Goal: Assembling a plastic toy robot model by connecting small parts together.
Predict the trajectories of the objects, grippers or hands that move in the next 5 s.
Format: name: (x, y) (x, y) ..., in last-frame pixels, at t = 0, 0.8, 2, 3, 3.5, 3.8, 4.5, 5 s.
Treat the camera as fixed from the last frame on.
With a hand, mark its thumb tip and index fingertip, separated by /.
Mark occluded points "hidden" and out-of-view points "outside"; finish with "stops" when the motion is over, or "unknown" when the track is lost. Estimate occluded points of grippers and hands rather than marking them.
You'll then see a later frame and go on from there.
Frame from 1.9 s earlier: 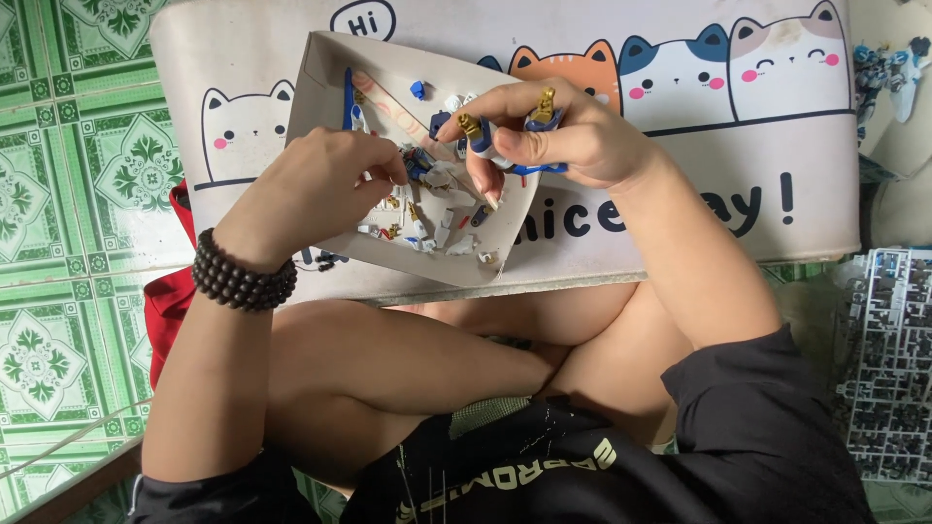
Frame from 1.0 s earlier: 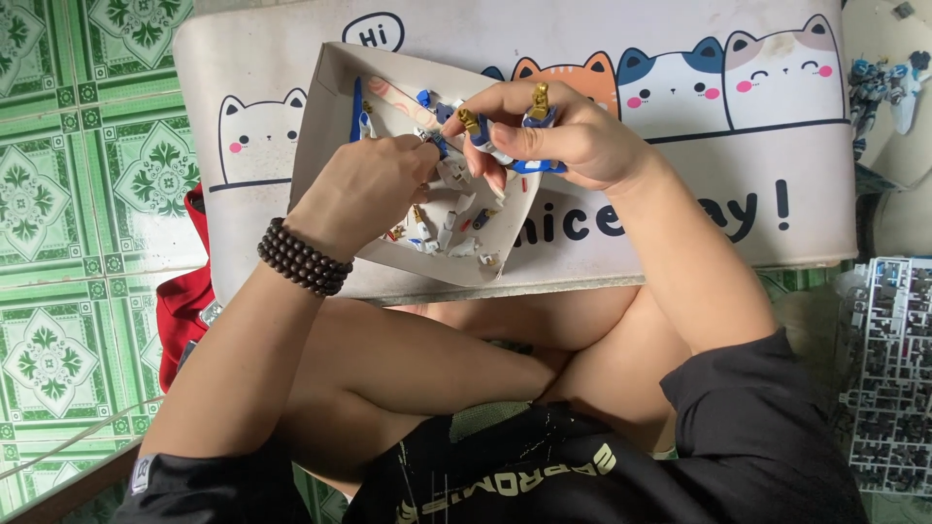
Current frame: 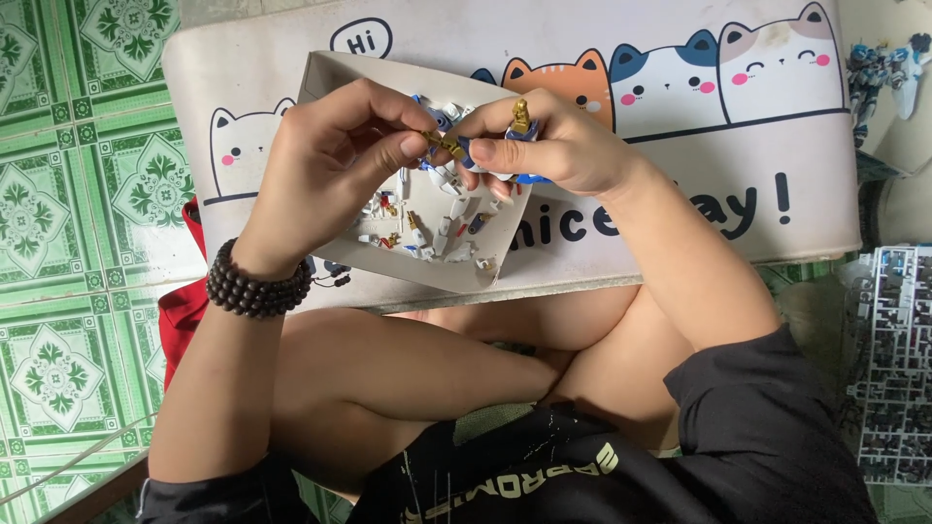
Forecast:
white and blue robot leg with gold joint: (475, 159) (468, 150) (474, 145) (464, 147) (464, 148) (463, 150) (459, 155) (460, 143)
left hand: (423, 141)/(426, 129) (424, 139)/(415, 92) (419, 118)/(437, 106) (429, 133)/(434, 134) (422, 139)/(424, 144) (423, 145)/(424, 150) (429, 151)/(420, 156) (427, 141)/(425, 149)
right hand: (472, 151)/(446, 160) (468, 147)/(445, 155) (476, 136)/(452, 159) (466, 144)/(443, 156) (465, 147)/(452, 167) (462, 151)/(435, 154) (461, 153)/(467, 178) (460, 143)/(464, 173)

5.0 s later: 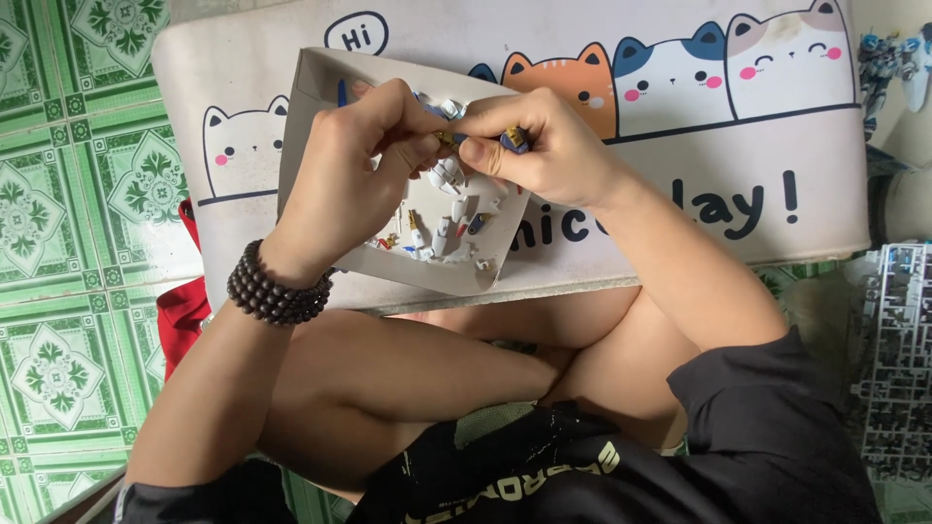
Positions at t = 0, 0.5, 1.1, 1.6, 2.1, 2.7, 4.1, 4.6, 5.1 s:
white and blue robot leg with gold joint: (456, 144) (437, 127) (339, 133) (278, 136) (320, 177) (370, 143) (380, 166) (383, 163) (377, 170)
white and blue robot leg with gold joint: (515, 140) (506, 135) (446, 146) (428, 141) (483, 74) (492, 84) (482, 124) (491, 113) (498, 113)
blue and white robot torso with head: (447, 172) (447, 172) (447, 172) (390, 150) (411, 68) (438, 74) (439, 119) (443, 112) (443, 108)
small gold joint piece: (443, 137) (430, 112) hidden hidden hidden hidden hidden hidden hidden
left hand: (422, 142)/(420, 151) (414, 107)/(426, 75) (285, 64)/(318, 43) (243, 51)/(280, 5) (340, 108)/(337, 127) (384, 111)/(348, 83) (407, 151)/(412, 122) (407, 152)/(417, 115) (413, 148)/(416, 76)
right hand: (456, 145)/(461, 174) (448, 135)/(424, 127) (408, 153)/(422, 147) (386, 163)/(414, 157) (415, 54)/(399, 34) (427, 87)/(422, 67) (426, 134)/(416, 132) (437, 128)/(422, 125) (441, 121)/(426, 116)

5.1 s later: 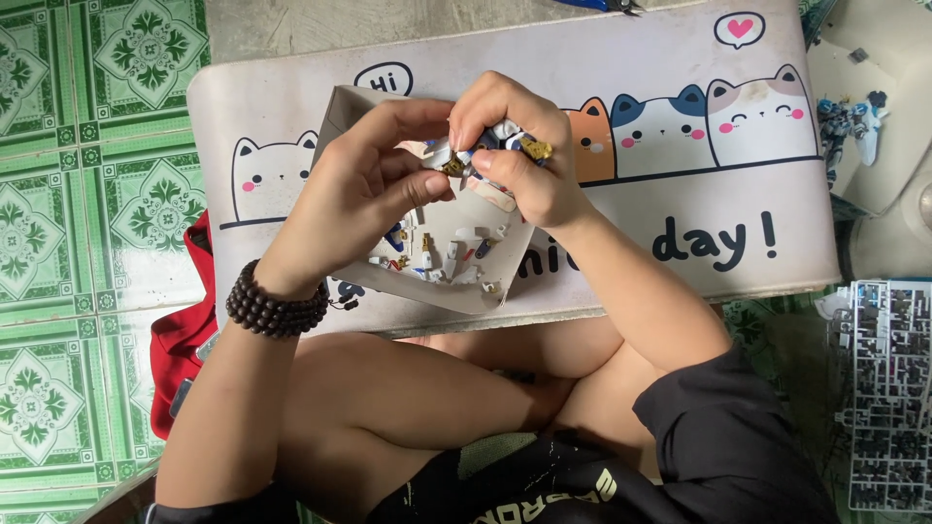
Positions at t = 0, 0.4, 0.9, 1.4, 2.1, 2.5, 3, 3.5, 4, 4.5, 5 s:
white and blue robot leg with gold joint: (417, 196) (415, 193) (412, 194) (412, 192) (415, 189) (414, 186) (413, 185) (389, 163) (392, 156) (395, 149) (405, 148)
white and blue robot leg with gold joint: (529, 150) (519, 158) (514, 161) (518, 156) (525, 158) (519, 164) (514, 160) (494, 164) (489, 156) (503, 150) (515, 139)
blue and white robot torso with head: (482, 144) (480, 151) (473, 155) (475, 149) (478, 150) (477, 157) (471, 154) (450, 129) (440, 123) (450, 119) (455, 110)
left hand: (450, 178)/(455, 117) (444, 185)/(448, 126) (444, 189)/(444, 126) (443, 183)/(446, 119) (440, 185)/(451, 115) (433, 183)/(450, 119) (433, 182)/(443, 120) (409, 165)/(419, 103) (398, 145)/(406, 91) (429, 145)/(409, 93) (432, 153)/(431, 128)
right hand: (480, 155)/(465, 151) (467, 164)/(455, 159) (462, 167)/(452, 166) (467, 166)/(453, 162) (468, 163)/(458, 159) (465, 168)/(455, 166) (463, 164)/(453, 160) (424, 151)/(436, 108) (420, 144)/(425, 100) (432, 131)/(442, 94) (436, 127)/(440, 93)

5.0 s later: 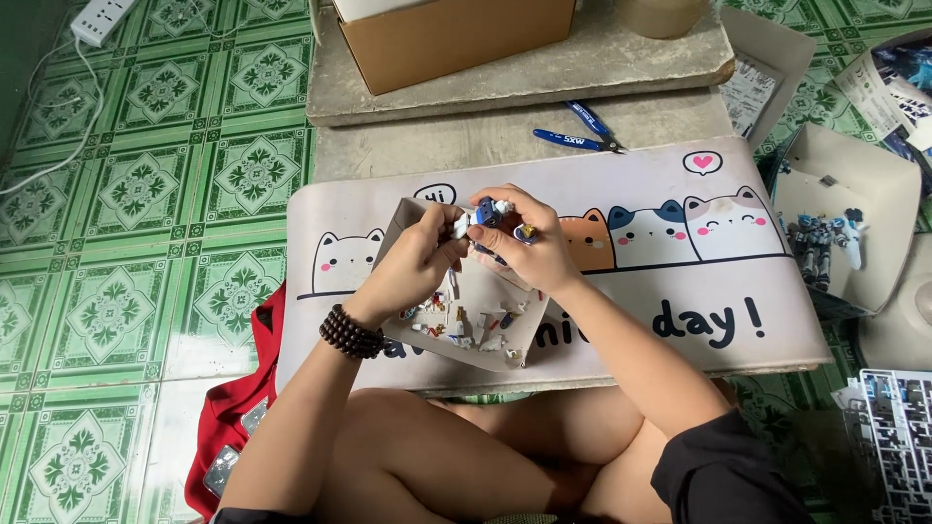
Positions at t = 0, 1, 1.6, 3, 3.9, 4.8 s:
white and blue robot leg with gold joint: (446, 239) (446, 260) (439, 270) (451, 295) (434, 259) (438, 258)
white and blue robot leg with gold joint: (526, 233) (525, 229) (521, 229) hidden (468, 228) (491, 228)
blue and white robot torso with head: (484, 213) (485, 213) (486, 212) (459, 229) (435, 186) (446, 187)
left hand: (465, 243)/(466, 226) (464, 249)/(469, 225) (461, 247)/(472, 231) (464, 241)/(474, 251) (419, 210)/(440, 204) (429, 220)/(442, 210)
right hand: (469, 224)/(473, 202) (467, 220)/(479, 227) (469, 218)/(479, 229) (469, 217)/(465, 210) (467, 236)/(460, 213) (473, 228)/(478, 211)

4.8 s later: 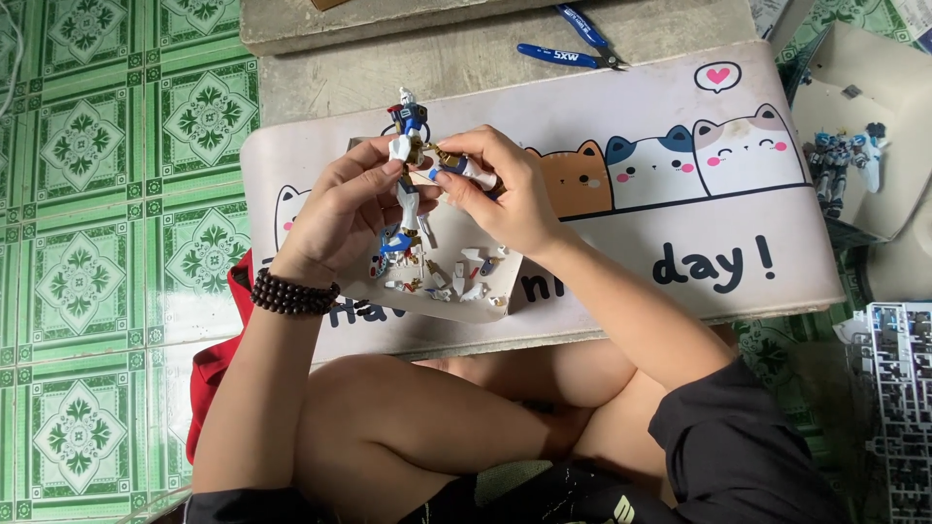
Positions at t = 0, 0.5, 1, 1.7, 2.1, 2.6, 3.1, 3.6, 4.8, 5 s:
white and blue robot leg with gold joint: (408, 208) (398, 202) (401, 204) (415, 207) (420, 211) (419, 209) (423, 212) (439, 208) (393, 202) (402, 208)
white and blue robot leg with gold joint: (466, 170) (466, 174) (465, 176) (461, 177) (461, 175) (457, 179) (453, 184) (458, 188) (449, 197) (448, 197)
blue and white robot torso with head: (409, 121) (419, 125) (413, 120) (397, 116) (388, 125) (397, 122) (404, 121) (405, 118) (408, 107) (415, 110)
left hand: (392, 164)/(409, 150) (408, 155)/(414, 151) (407, 155)/(411, 145) (402, 158)/(401, 148) (414, 172)/(400, 148) (408, 166)/(400, 140) (403, 171)/(396, 151) (409, 170)/(402, 152) (390, 148)/(407, 133) (400, 153)/(410, 128)
right hand: (445, 171)/(448, 150) (437, 175)/(434, 154) (436, 173)/(439, 157) (434, 171)/(436, 162) (436, 172)/(436, 162) (442, 173)/(439, 168) (436, 165)/(432, 155) (443, 160)/(429, 147) (430, 188)/(425, 161) (432, 183)/(426, 165)

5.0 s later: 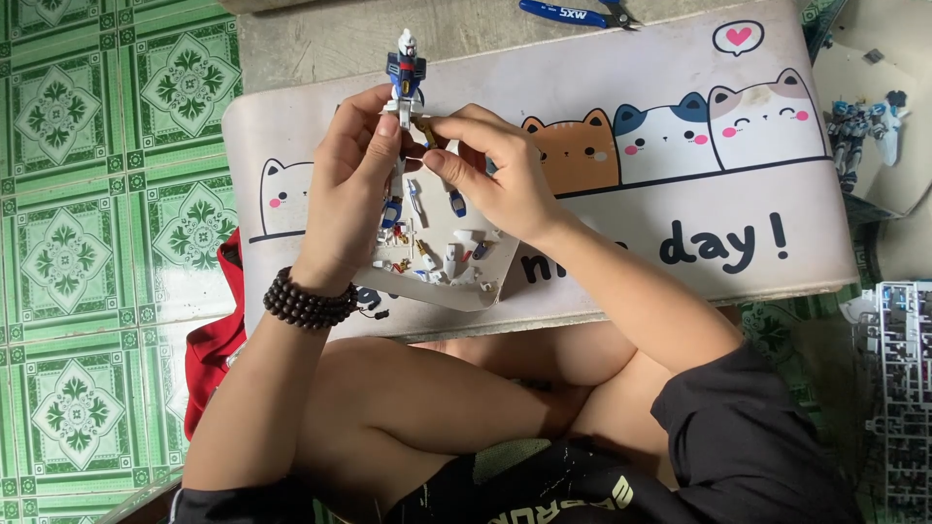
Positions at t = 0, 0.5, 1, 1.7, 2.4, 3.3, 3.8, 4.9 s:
white and blue robot leg with gold joint: (395, 183) (407, 185) (426, 183) (439, 186) (442, 185) (441, 197) (444, 193) (411, 192)
white and blue robot leg with gold joint: (444, 170) (445, 177) (448, 175) (465, 178) (466, 178) (463, 188) (465, 186) (445, 183)
blue and white robot torso with head: (406, 71) (408, 78) (417, 91) (423, 99) (421, 95) (420, 100) (425, 95) (366, 124)
left hand: (390, 122)/(401, 93) (399, 125)/(406, 102) (415, 133)/(417, 116) (422, 139)/(427, 114) (422, 139)/(425, 125) (422, 153)/(422, 129) (426, 146)/(424, 117) (379, 129)/(384, 88)
right hand: (426, 156)/(419, 135) (427, 155)/(420, 119) (440, 145)/(438, 129) (449, 141)/(440, 133) (449, 140)/(445, 130) (449, 144)/(443, 141) (450, 140)/(446, 136) (430, 138)/(409, 122)

